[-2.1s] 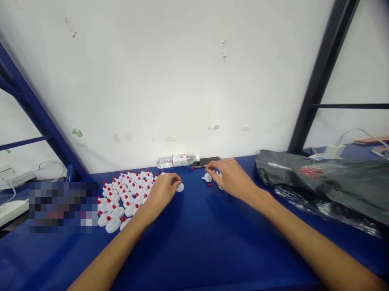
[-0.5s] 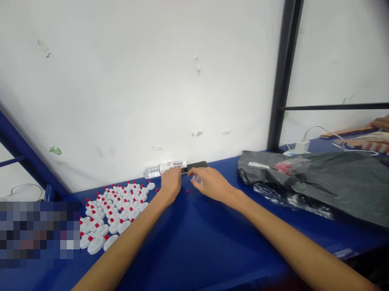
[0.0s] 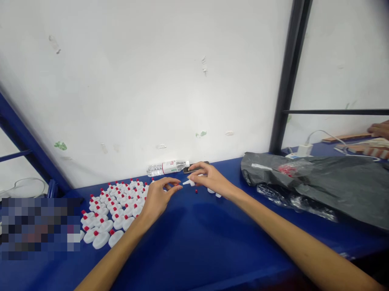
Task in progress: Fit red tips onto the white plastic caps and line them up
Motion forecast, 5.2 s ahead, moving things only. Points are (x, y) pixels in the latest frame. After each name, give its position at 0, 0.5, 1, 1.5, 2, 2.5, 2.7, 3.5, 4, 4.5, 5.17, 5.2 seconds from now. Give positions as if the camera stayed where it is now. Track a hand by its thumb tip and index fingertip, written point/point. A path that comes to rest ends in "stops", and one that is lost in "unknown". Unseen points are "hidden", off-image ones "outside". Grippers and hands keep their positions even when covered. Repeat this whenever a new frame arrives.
white plastic spout cap: (190, 183) (188, 185) (182, 189) (166, 204) (167, 197) (163, 202) stops
white plastic spout cap: hidden hidden hidden hidden (204, 183) (203, 175) (201, 177) (192, 202) (190, 201) (184, 200) (174, 199) (174, 199)
left hand: (181, 184)/(181, 184) (185, 186)/(184, 186) (178, 188)/(182, 190) (163, 198)/(168, 202) (173, 189)/(173, 189) (195, 195)/(198, 189) (195, 193)/(198, 195) (194, 195)/(195, 196) (193, 195)/(197, 195) (185, 194)/(189, 193) (171, 193)/(173, 193) (171, 194)/(173, 191)
right hand: (191, 177)/(189, 170) (187, 182)/(186, 176) (200, 171)/(198, 173) (210, 177)/(205, 178) (204, 177)/(201, 177) (204, 170)/(200, 169) (202, 172)/(198, 170) (201, 173)/(197, 172) (208, 171)/(206, 175) (215, 169)/(214, 171) (212, 172)/(212, 173) (210, 172)/(211, 172)

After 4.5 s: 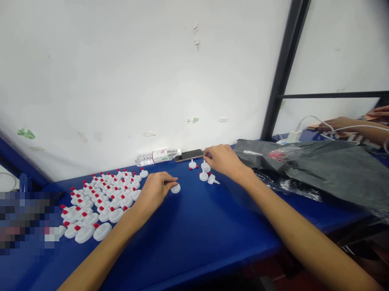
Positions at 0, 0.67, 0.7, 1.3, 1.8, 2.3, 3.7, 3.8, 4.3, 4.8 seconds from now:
white plastic spout cap: (175, 188) (164, 189) (164, 189) (162, 188) stops
white plastic spout cap: hidden (203, 165) (203, 165) (182, 173) (190, 189) stops
white plastic spout cap: (211, 179) (211, 179) (211, 179) (211, 179) (210, 181) (221, 188) stops
small red tip: hidden hidden hidden hidden hidden hidden (191, 174) (190, 180) stops
left hand: (176, 182)/(179, 182) (161, 183)/(164, 182) (161, 183)/(164, 180) (185, 174)/(187, 178) (193, 191)/(193, 186) stops
right hand: (206, 156)/(206, 159) (203, 160)/(204, 161) (202, 159)/(202, 160) (182, 179)/(178, 170) (212, 175)/(207, 171) (211, 173)/(211, 173) (194, 176)/(192, 174) (191, 180)/(189, 179) (197, 181)/(187, 180) (196, 180)/(187, 176)

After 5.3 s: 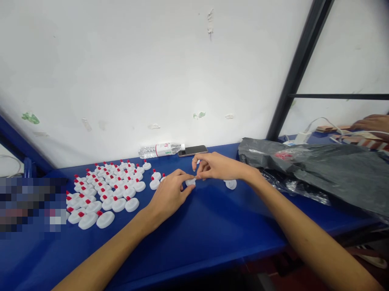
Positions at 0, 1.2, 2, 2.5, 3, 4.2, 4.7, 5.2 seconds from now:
white plastic spout cap: (190, 182) (191, 184) (158, 185) (155, 185) (152, 184) (152, 184) hidden hidden
white plastic spout cap: (207, 173) (207, 173) (207, 172) (200, 181) (200, 182) (187, 181) (188, 182) (183, 184)
small red tip: (196, 178) (190, 178) hidden hidden (151, 178) (151, 178) hidden hidden
small red tip: hidden hidden hidden (204, 170) (201, 171) (183, 175) (189, 176) (180, 178)
left hand: (194, 186)/(197, 181) (191, 182)/(194, 177) (152, 178)/(155, 183) (164, 168)/(160, 173) (204, 185)/(201, 178) (196, 186)/(187, 180) (180, 172)/(185, 170) (183, 180)/(184, 184)
right hand: (199, 178)/(195, 172) (207, 161)/(212, 161) (206, 168)/(207, 167) (200, 166)/(202, 171) (202, 169)/(203, 170) (183, 178)/(181, 174) (187, 183)/(180, 170) (208, 153)/(207, 154)

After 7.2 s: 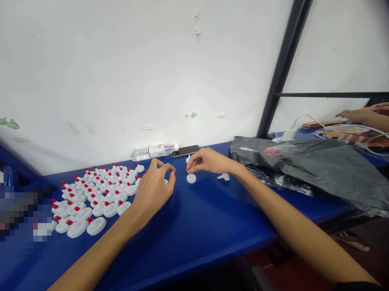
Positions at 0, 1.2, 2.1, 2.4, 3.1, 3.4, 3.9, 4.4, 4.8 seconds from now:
white plastic spout cap: (226, 176) (226, 176) (194, 178) stops
white plastic spout cap: (191, 178) (185, 186) (174, 184) (173, 184) (172, 183) (171, 183) (173, 184) (173, 183) (169, 180)
small red tip: (188, 171) hidden (185, 193) (184, 194) (175, 172) (173, 176) (173, 176) hidden hidden
small red tip: hidden hidden hidden hidden hidden hidden (191, 158) (193, 172) (195, 173)
left hand: (174, 172)/(174, 173) (184, 179)/(187, 179) (178, 175)/(182, 174) (184, 194)/(182, 199) (174, 171)/(177, 169) (173, 175)/(176, 176) (172, 175)/(175, 177) (171, 177)/(175, 177) (168, 174)/(170, 175)
right hand: (189, 174)/(188, 173) (212, 181)/(217, 174) (193, 158)/(191, 161) (196, 160)/(195, 162) (199, 163)/(198, 165) (199, 160)/(196, 160) (193, 160)/(192, 160) (193, 176)/(192, 173) (196, 177)/(194, 174)

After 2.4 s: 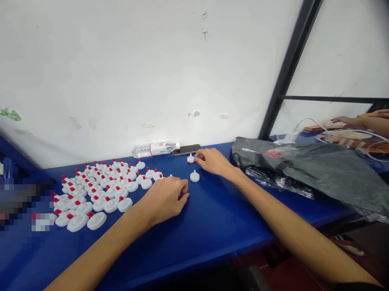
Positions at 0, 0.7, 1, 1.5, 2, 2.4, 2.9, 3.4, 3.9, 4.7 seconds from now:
white plastic spout cap: (194, 176) (194, 176) (194, 176) (194, 176) (197, 177) (196, 178) (196, 180) (185, 179) stops
small red tip: (185, 192) (176, 170) (173, 174) (174, 174) hidden hidden hidden hidden hidden hidden
small red tip: hidden hidden hidden (193, 156) (194, 171) (196, 172) (196, 175) (186, 171) (184, 175) (184, 175)
left hand: (185, 192)/(183, 198) (175, 169)/(178, 168) (174, 173)/(177, 175) (173, 173)/(176, 175) (172, 175)/(175, 175) (168, 172)/(171, 173) (166, 171)/(170, 171) (171, 173)/(170, 168) (167, 165)/(169, 167) (167, 165)/(170, 170)
right hand: (197, 159)/(195, 161) (200, 162)/(199, 164) (200, 159)/(197, 159) (194, 159)/(193, 159) (194, 175)/(194, 172) (197, 175)/(195, 173) (195, 180)/(196, 177) (185, 183)/(181, 175) (190, 162)/(184, 154) (185, 161)/(184, 163)

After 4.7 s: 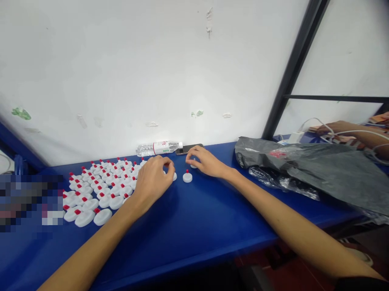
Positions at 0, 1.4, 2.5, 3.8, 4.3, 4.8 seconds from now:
white plastic spout cap: (194, 164) (183, 173) stops
left hand: (171, 164)/(174, 169) (164, 157)/(167, 164) (152, 153)/(155, 160) (76, 158)/(82, 159) (76, 155)/(100, 159) (80, 154)/(101, 161)
right hand: (189, 160)/(188, 162) (185, 173)/(179, 169) (205, 161)/(195, 164) (205, 162)/(195, 165) (206, 161)/(197, 164) (206, 160)/(197, 164)

